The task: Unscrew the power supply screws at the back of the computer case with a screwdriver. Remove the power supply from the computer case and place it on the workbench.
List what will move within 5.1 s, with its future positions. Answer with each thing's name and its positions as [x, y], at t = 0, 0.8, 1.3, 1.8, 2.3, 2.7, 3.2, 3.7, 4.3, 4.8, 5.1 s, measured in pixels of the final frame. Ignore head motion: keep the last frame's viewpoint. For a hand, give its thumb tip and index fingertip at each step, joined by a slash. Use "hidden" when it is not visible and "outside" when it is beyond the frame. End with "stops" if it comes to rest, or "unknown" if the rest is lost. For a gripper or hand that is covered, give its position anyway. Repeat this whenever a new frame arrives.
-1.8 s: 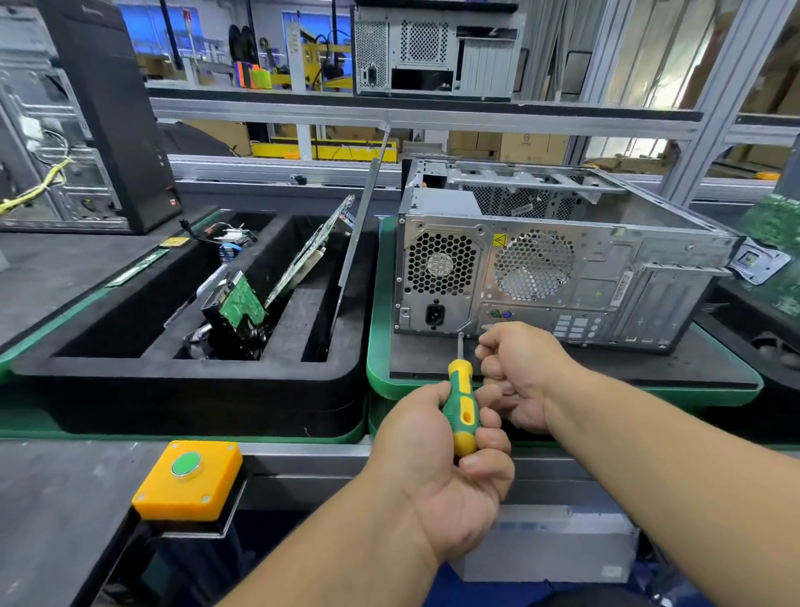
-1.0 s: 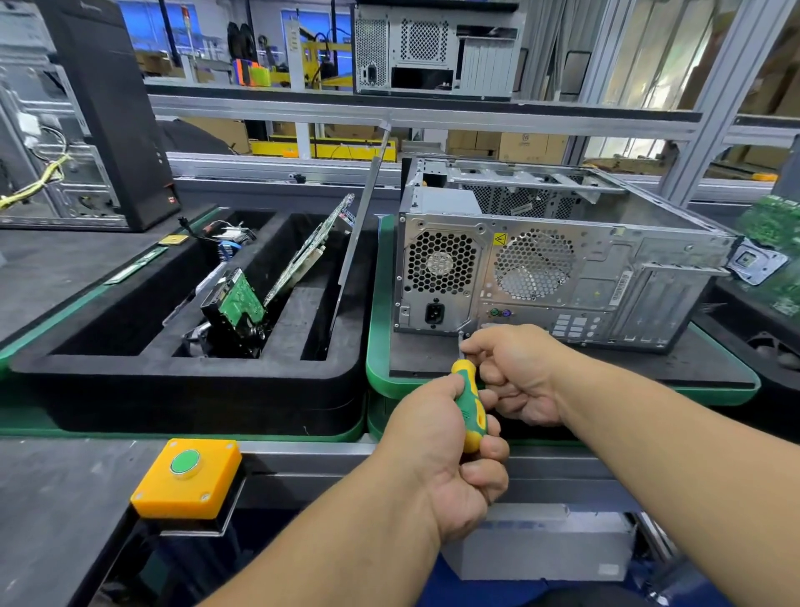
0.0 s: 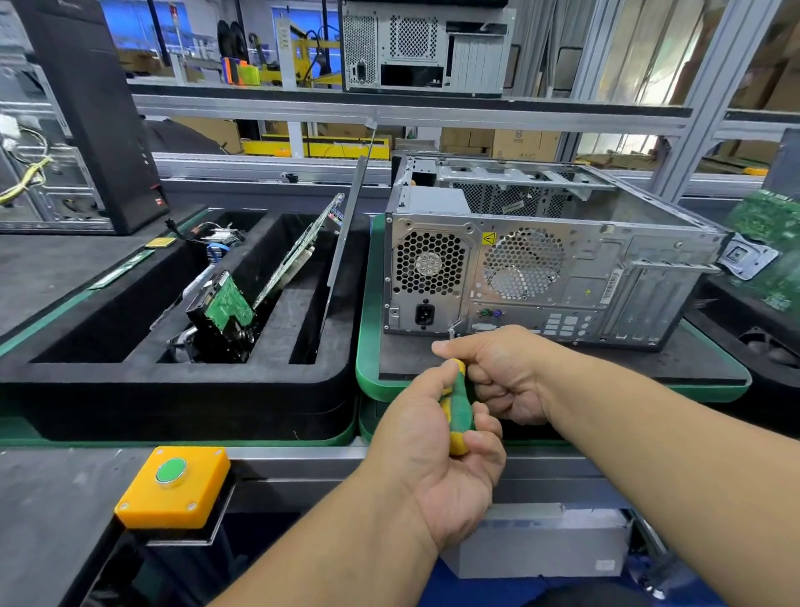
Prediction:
green and yellow screwdriver: [456, 395] [457, 394] [603, 385] [777, 301] [784, 283] [763, 287] [764, 286] [765, 286] [764, 287] [692, 312] [715, 333]
left hand: [467, 365]/[487, 390] [470, 394]/[477, 412] [613, 396]/[611, 416] [765, 334]/[745, 321] [782, 327]/[783, 292] [759, 330]/[765, 286] [756, 330]/[758, 283] [750, 330]/[754, 279] [759, 332]/[745, 273] [669, 341]/[680, 313] [506, 295]/[508, 251]
right hand: [434, 347]/[472, 371] [487, 308]/[467, 336] [668, 318]/[676, 310] [768, 302]/[759, 295] [697, 321]/[699, 321] [695, 313]/[689, 321] [698, 317]/[691, 321] [711, 297]/[712, 307] [794, 269]/[737, 276] [680, 314]/[683, 304] [738, 289]/[714, 300]

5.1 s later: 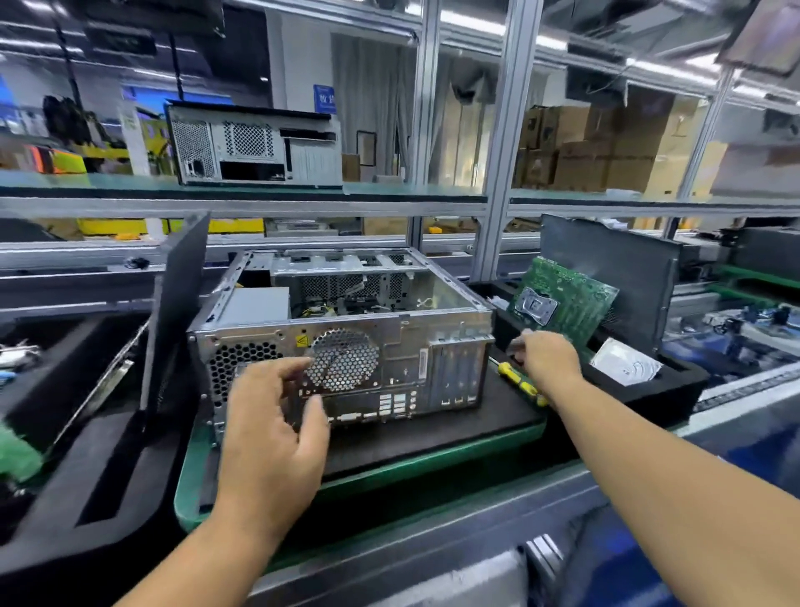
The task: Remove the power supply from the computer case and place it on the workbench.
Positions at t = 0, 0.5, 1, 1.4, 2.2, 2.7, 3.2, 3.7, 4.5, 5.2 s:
gray power supply unit: [250, 340] [250, 340] [254, 354] [253, 345] [255, 329] [254, 332] [277, 326] [271, 303] [304, 144] [195, 36]
left hand: [315, 399]/[308, 359] [270, 385]/[181, 365] [256, 376]/[210, 354] [255, 364]/[218, 360] [238, 361]/[219, 352] [230, 364]/[222, 357] [214, 374]/[220, 361] [209, 372]/[218, 363] [234, 390]/[186, 363] [116, 47]/[279, 97]
right hand: [525, 342]/[514, 352] [316, 222]/[318, 228] [227, 307]/[242, 283] [223, 305]/[242, 278] [251, 317]/[247, 279] [246, 323]/[239, 275] [294, 323]/[277, 269] [271, 289]/[255, 238] [310, 135]/[342, 31] [169, 197]/outside

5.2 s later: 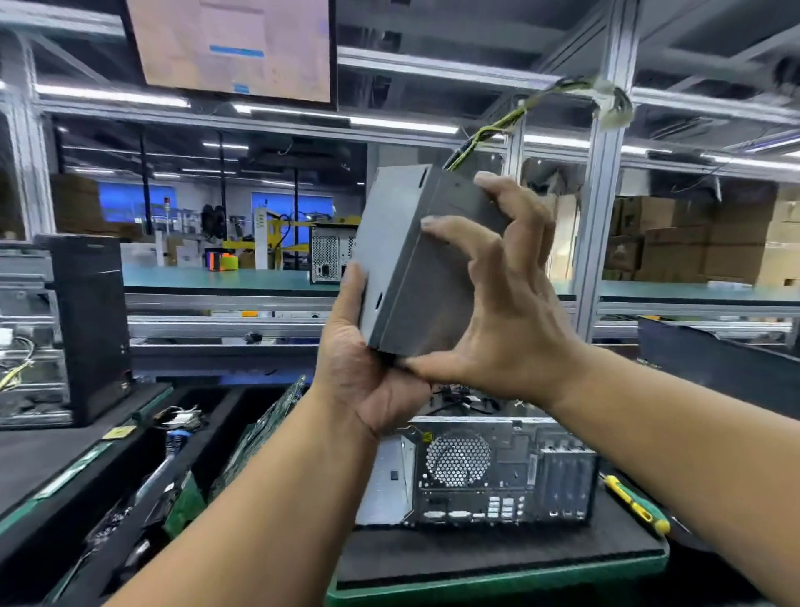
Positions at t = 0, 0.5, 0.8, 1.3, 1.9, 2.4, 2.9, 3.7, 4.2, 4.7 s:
gray power supply unit: [425, 260] [359, 269] [331, 266] [309, 258] [281, 248] [312, 228] [335, 244] [351, 270] [399, 282] [423, 378]
open metal computer case: [472, 457] [472, 457] [472, 457] [478, 443] [485, 427] [424, 371] [423, 374] [451, 334] [468, 334] [441, 334]
left hand: [368, 257]/[450, 273] [308, 273]/[371, 275] [293, 283]/[345, 270] unknown
right hand: [394, 348]/[432, 220] [451, 329]/[446, 301] [408, 369]/[407, 373] unknown

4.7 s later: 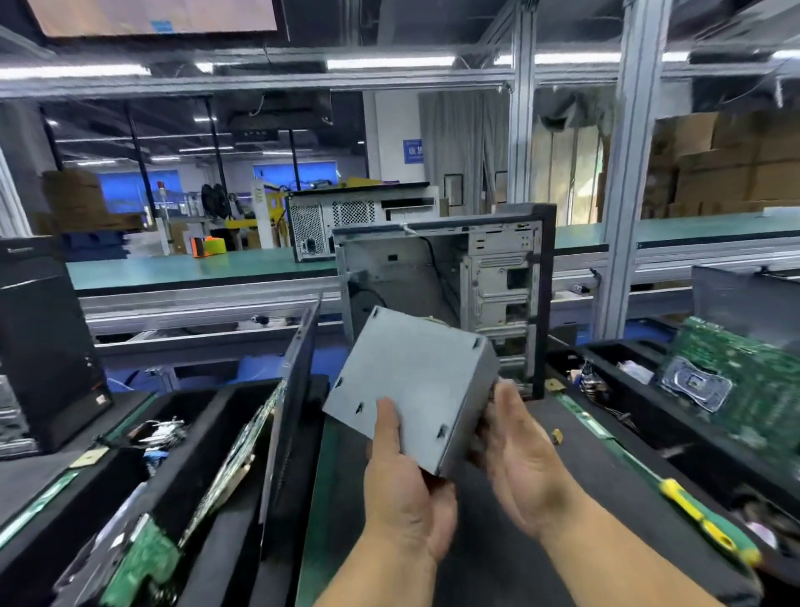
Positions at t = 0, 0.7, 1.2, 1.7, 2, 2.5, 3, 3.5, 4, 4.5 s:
green and yellow screwdriver: [688, 503] [688, 503] [688, 503] [688, 503] [688, 503] [688, 503] [688, 503] [641, 451] [650, 450] [574, 441]
gray power supply unit: [412, 388] [440, 455] [458, 492] [503, 482] [521, 485] [515, 498] [503, 529] [515, 567] stops
left hand: [394, 391]/[420, 384] [456, 484]/[370, 420] [486, 560]/[452, 442] [588, 576]/[528, 488] [464, 479]/[395, 429] [486, 491]/[407, 426] [477, 488]/[411, 429] [477, 498]/[415, 434] [477, 494]/[420, 436] [471, 483]/[416, 432]
right hand: [490, 383]/[461, 368] [478, 424]/[455, 422] [494, 442]/[485, 448] [544, 404]/[521, 413] [527, 407]/[511, 411] [509, 416]/[494, 398] [520, 435]/[507, 418] [638, 465]/[632, 439] [672, 483]/[654, 435] [552, 441]/[553, 445]

